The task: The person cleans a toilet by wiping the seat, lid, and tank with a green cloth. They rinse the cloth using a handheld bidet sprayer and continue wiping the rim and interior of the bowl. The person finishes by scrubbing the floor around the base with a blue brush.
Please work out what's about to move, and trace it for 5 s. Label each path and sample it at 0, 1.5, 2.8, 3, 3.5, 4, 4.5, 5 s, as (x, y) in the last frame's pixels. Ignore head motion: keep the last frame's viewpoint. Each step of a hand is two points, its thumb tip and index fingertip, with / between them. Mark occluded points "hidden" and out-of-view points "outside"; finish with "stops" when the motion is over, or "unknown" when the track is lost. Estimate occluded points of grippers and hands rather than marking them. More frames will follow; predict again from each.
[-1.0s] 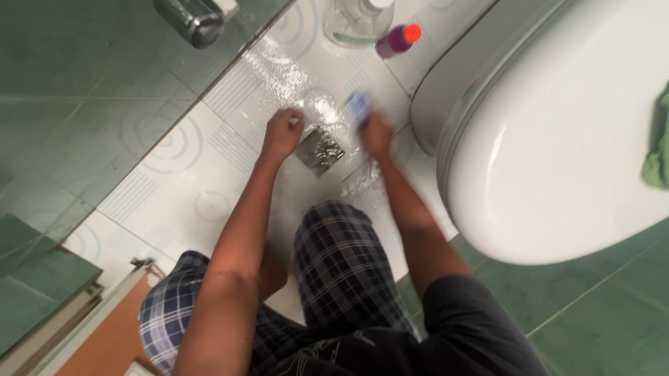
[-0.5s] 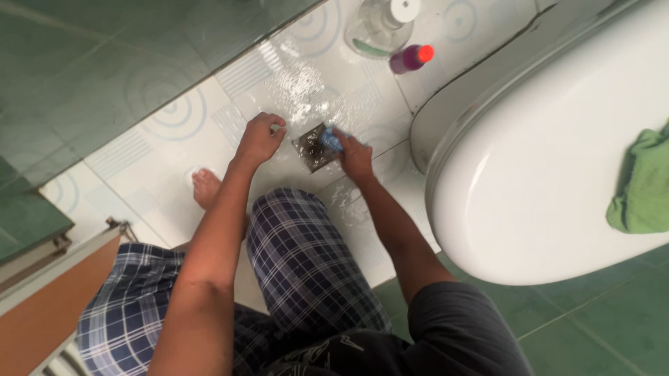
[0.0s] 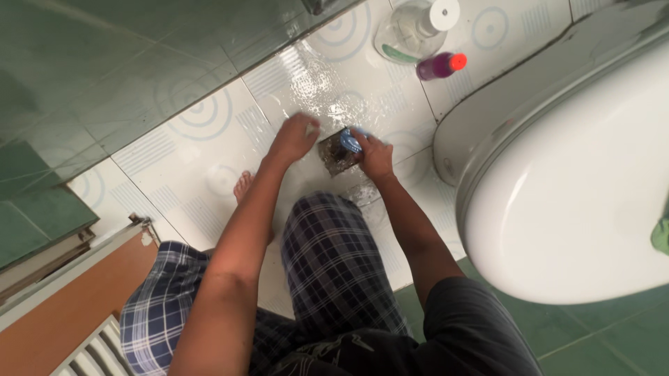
blue scrub brush: (352, 140) (398, 123) (389, 136) (378, 145) (314, 128) (305, 123) (327, 104) (354, 117)
purple bottle with red cap: (440, 66) (398, 96) (345, 90) (251, 135) (99, 201) (110, 210) (137, 203) (159, 187)
clear bottle with white cap: (414, 32) (414, 32) (338, 57) (236, 106) (68, 201) (69, 214) (71, 227) (71, 227)
left hand: (317, 132)/(315, 126) (396, 115)/(404, 83) (354, 94)/(347, 65) (264, 134)/(245, 111) (101, 184)/(76, 186) (121, 199)/(99, 201) (158, 193)/(134, 193) (170, 182)/(147, 173)
right hand: (355, 160)/(351, 133) (393, 138)/(411, 112) (385, 151)/(402, 127) (372, 158)/(390, 136) (317, 143)/(323, 120) (303, 136)/(314, 113) (315, 120)/(330, 100) (345, 130)/(365, 110)

